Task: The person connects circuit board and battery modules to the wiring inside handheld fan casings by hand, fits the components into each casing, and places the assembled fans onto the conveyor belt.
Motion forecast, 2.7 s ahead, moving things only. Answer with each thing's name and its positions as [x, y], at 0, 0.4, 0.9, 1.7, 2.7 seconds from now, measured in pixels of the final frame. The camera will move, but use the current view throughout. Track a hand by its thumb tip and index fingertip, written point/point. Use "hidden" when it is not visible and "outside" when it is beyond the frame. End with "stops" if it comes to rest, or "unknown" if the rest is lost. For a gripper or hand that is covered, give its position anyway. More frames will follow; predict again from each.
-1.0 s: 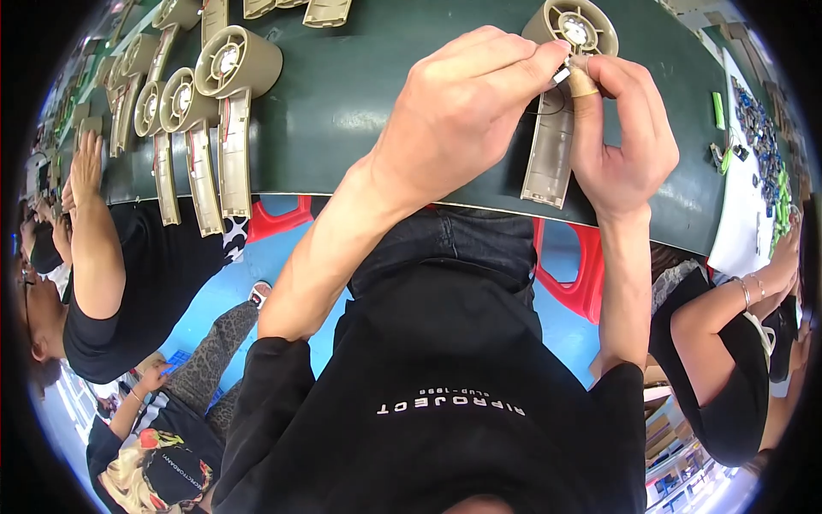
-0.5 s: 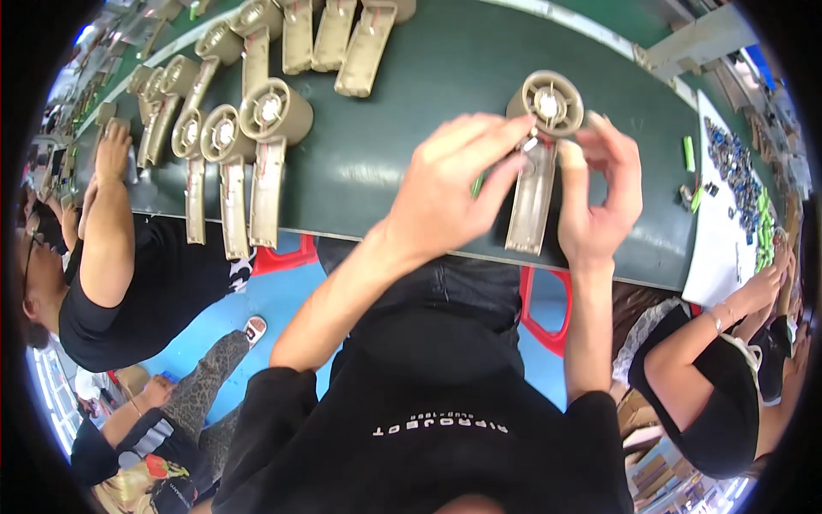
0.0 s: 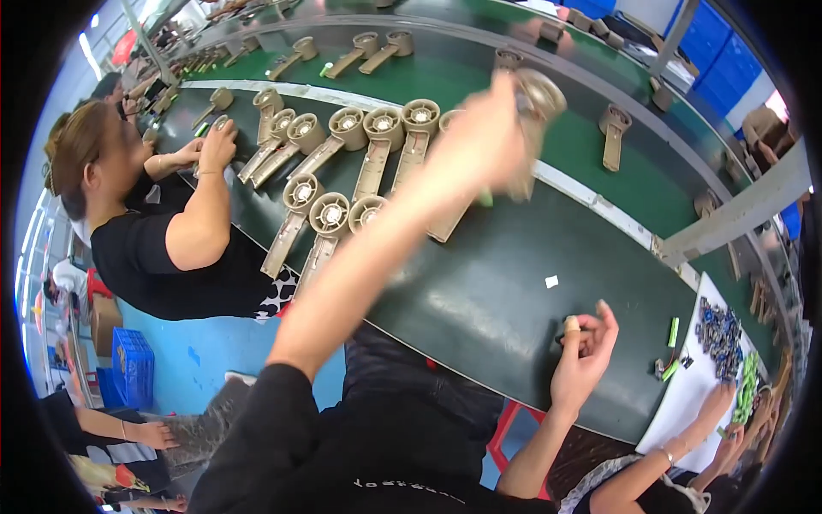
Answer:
beige fan casing with wired battery module: [529, 122] [435, 57] [421, 61] stops
beige handheld fan casing: [387, 51] [387, 51] [376, 41] [551, 290] [564, 321]
green battery with circuit board: [670, 370] [670, 370] [670, 370] [670, 370] [638, 345]
left hand: [521, 127]/[506, 89] [433, 67]/[422, 48] [359, 60]/[358, 55] [508, 342]/[504, 337] [576, 327]/[597, 311]
right hand: [574, 321]/[599, 302] [566, 323]/[588, 304] [565, 327]/[584, 310] [688, 353]/[702, 353] [669, 357]/[700, 340]

